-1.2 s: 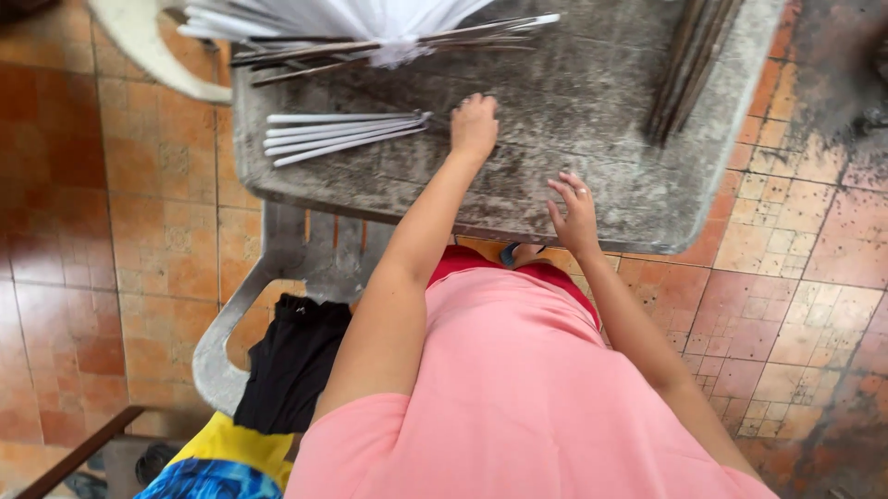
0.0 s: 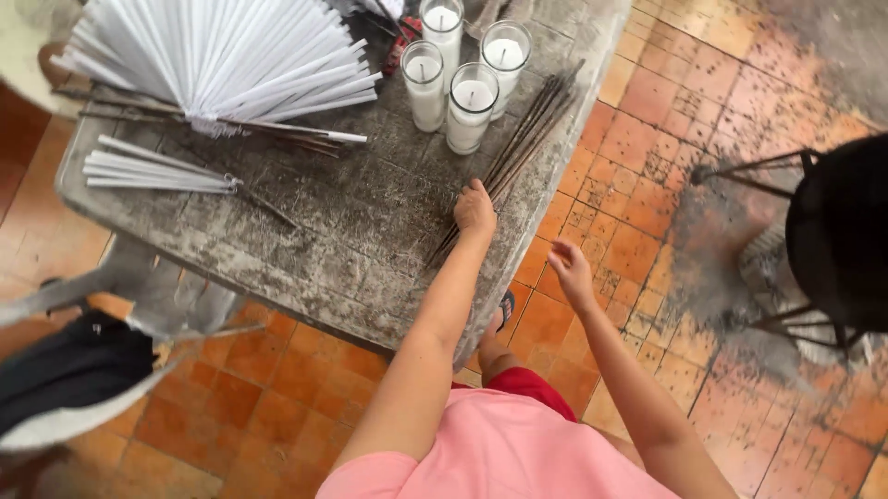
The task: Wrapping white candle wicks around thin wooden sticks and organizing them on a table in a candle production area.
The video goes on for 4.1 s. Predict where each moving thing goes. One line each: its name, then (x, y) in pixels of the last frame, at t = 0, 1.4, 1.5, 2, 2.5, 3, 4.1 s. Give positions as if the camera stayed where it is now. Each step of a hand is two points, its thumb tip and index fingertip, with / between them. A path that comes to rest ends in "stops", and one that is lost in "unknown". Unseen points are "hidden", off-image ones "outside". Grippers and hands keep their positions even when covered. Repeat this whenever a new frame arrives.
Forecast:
bundle of thin dark wooden sticks: (505, 164) (507, 313) (515, 304) (595, 182) (605, 118) (543, 111) (548, 98)
left hand: (486, 207)/(471, 186) (497, 257)/(492, 260) (513, 263)/(498, 254) (552, 261)/(550, 237) (563, 210)/(530, 185) (523, 179)/(495, 157) (542, 167)/(532, 139)
right hand: (548, 255)/(555, 241) (483, 363)/(569, 246) (483, 340)/(596, 226) (564, 239)/(532, 202) (565, 121)/(565, 129) (533, 136)/(551, 129) (577, 124)/(590, 131)

